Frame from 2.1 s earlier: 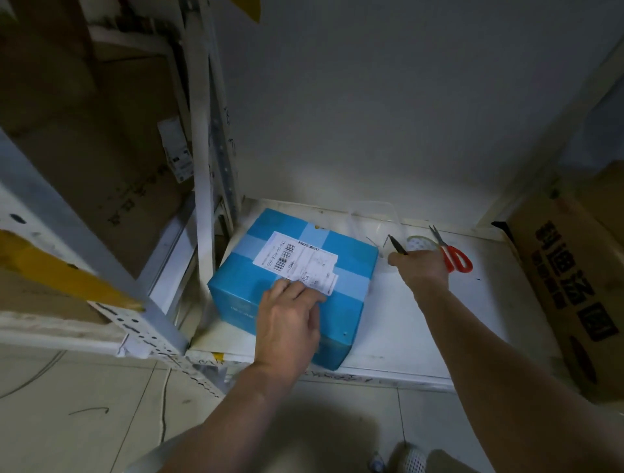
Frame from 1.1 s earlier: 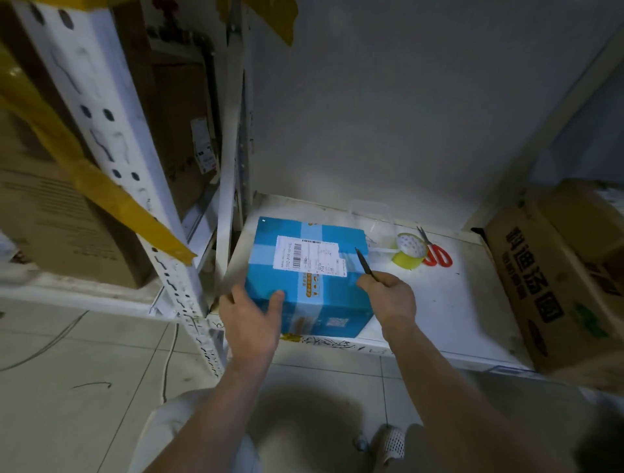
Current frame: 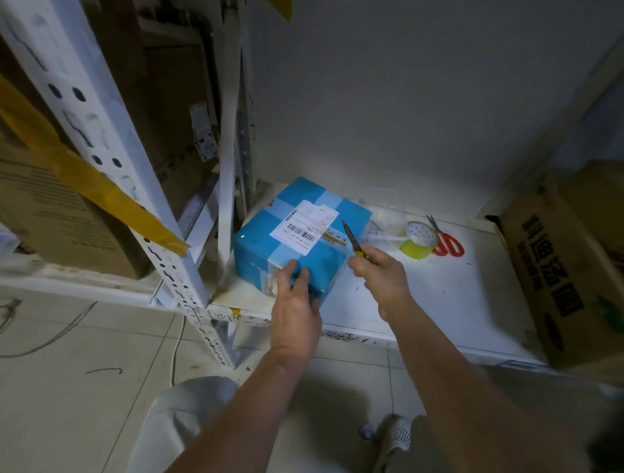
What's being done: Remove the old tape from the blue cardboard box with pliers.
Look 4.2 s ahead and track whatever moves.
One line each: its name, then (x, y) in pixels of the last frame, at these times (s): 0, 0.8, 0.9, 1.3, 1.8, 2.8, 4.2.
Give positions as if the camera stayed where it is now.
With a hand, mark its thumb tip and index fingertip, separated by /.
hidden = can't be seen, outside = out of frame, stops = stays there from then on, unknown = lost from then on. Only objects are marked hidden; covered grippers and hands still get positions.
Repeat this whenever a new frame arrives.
yellow-handled pliers: (359, 252) (372, 306) (372, 305) (364, 309) (362, 307) (369, 309) (370, 302)
left hand: (314, 298)/(305, 269) (313, 310)/(330, 266) (313, 309)/(330, 267) (315, 310)/(330, 267) stops
right hand: (350, 260)/(350, 245) (366, 311)/(372, 290) (364, 311)/(371, 289) (359, 312)/(368, 286) (356, 311)/(368, 287) (361, 316)/(370, 297) (362, 305)/(372, 289)

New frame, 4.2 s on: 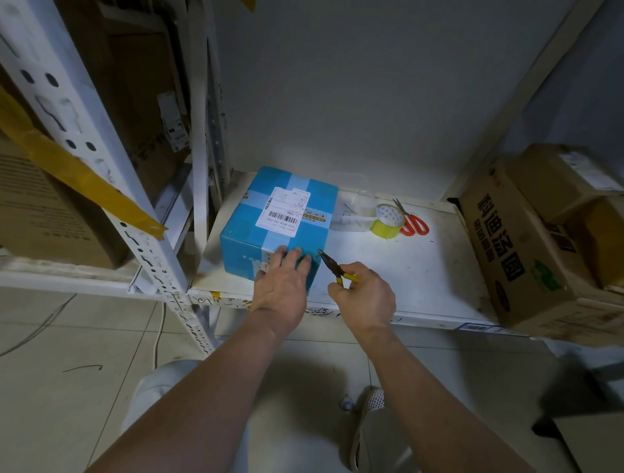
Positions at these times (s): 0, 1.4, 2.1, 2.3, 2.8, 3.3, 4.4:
yellow-handled pliers: (339, 274) (351, 220) (319, 223) (306, 251) (291, 282) (285, 280) (306, 260)
left hand: (293, 288)/(307, 245) (262, 230)/(227, 213) (256, 264)/(240, 236) (261, 266)/(250, 236) (253, 263)/(251, 232) (249, 270)/(251, 233) (264, 260)/(256, 234)
right hand: (331, 277)/(341, 263) (339, 222)/(344, 227) (306, 230)/(314, 230) (297, 258)/(302, 243) (280, 288)/(289, 271) (273, 285)/(288, 266) (295, 267)/(303, 255)

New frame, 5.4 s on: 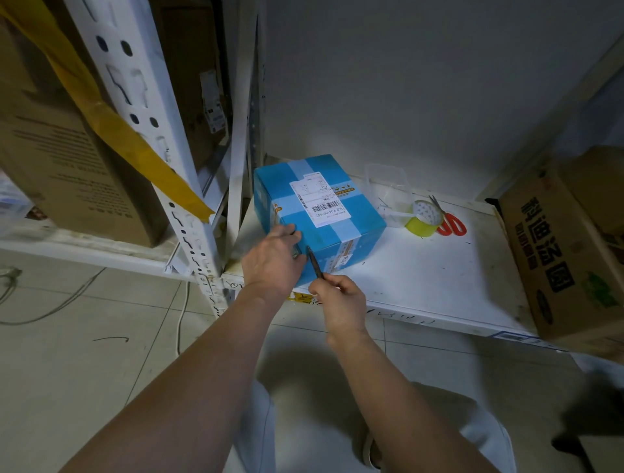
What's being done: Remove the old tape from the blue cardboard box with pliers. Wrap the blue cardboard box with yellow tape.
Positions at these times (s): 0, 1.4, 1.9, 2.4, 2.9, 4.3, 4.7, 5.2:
blue cardboard box: (318, 215) (318, 215) (318, 215) (318, 215) (318, 215) (302, 212) (309, 209) (310, 208)
yellow-handled pliers: (321, 277) (322, 276) (322, 271) (327, 272) (330, 275) (419, 207) (413, 209) (433, 262)
left hand: (304, 248)/(298, 223) (302, 252)/(294, 226) (304, 254)/(296, 228) (308, 253)/(299, 228) (308, 252)/(299, 227) (351, 263)/(345, 240) (362, 252)/(353, 232) (401, 256)/(401, 246)
right hand: (309, 286)/(314, 281) (307, 280)/(317, 275) (312, 286)/(316, 280) (318, 283)/(323, 278) (317, 281)/(323, 275) (410, 208)/(417, 204) (402, 211)/(412, 212) (430, 259)/(440, 267)

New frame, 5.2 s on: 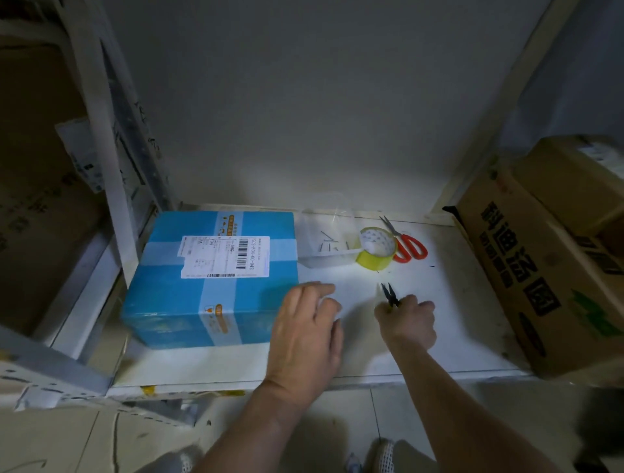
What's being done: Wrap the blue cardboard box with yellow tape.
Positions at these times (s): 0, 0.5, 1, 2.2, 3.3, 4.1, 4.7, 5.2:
yellow tape roll: hidden (376, 248) (394, 268) (288, 390) (264, 404) (276, 432) (283, 395) (283, 352)
left hand: (341, 323)/(338, 310) (354, 317)/(358, 317) (356, 334)/(362, 338) (257, 395)/(258, 376) (195, 343)/(231, 361) (236, 367)/(235, 379) (263, 317)/(266, 324) (284, 280)/(278, 283)
right hand: (389, 302)/(404, 308) (387, 259)/(381, 244) (410, 279)/(402, 277) (353, 351)/(299, 369) (276, 397)/(292, 348) (265, 416)/(273, 401) (275, 363)/(268, 373) (286, 324)/(272, 329)

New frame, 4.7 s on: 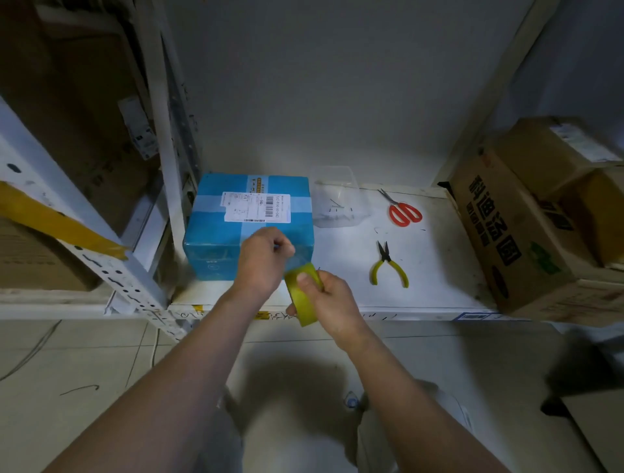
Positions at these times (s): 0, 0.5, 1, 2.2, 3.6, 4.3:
yellow tape roll: (304, 294) (302, 273) (303, 272) (304, 283) (310, 282) (310, 282)
left hand: (289, 245)/(292, 248) (302, 226)/(298, 227) (302, 226)/(290, 219) (311, 237)/(314, 231) (381, 245)/(382, 246) (383, 250)/(387, 257)
right hand: (299, 272)/(293, 281) (305, 253)/(294, 257) (306, 243)/(294, 250) (299, 267)/(293, 277) (394, 224)/(401, 212) (388, 215)/(396, 221)

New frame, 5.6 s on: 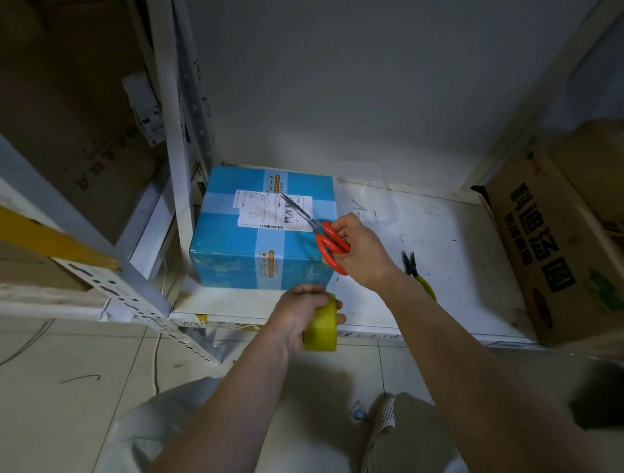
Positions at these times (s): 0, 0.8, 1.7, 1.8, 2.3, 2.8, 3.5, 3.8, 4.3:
blue cardboard box: (264, 226) (264, 226) (264, 226) (264, 226) (264, 226) (264, 226) (269, 230) (268, 230) (275, 235)
yellow tape roll: (321, 323) (319, 323) (310, 328) (305, 337) (287, 313) hidden hidden hidden hidden
red-handled scissors: (323, 237) (394, 304) (365, 299) (365, 299) (389, 308) (362, 328) stops
left hand: (331, 297)/(329, 290) (331, 288)/(324, 289) (325, 295)/(320, 293) (323, 304)/(318, 301) (305, 316)/(303, 316) (302, 303)/(303, 307) (303, 308)/(301, 316) (307, 308)/(304, 317) (329, 310)/(329, 315)
right hand: (319, 252)/(328, 226) (376, 308)/(380, 310) (354, 299)/(360, 295) (354, 299)/(360, 295) (380, 308)/(402, 297) (322, 267)/(334, 238) (301, 276)/(330, 245) (325, 273)/(331, 245) (343, 256)/(346, 238)

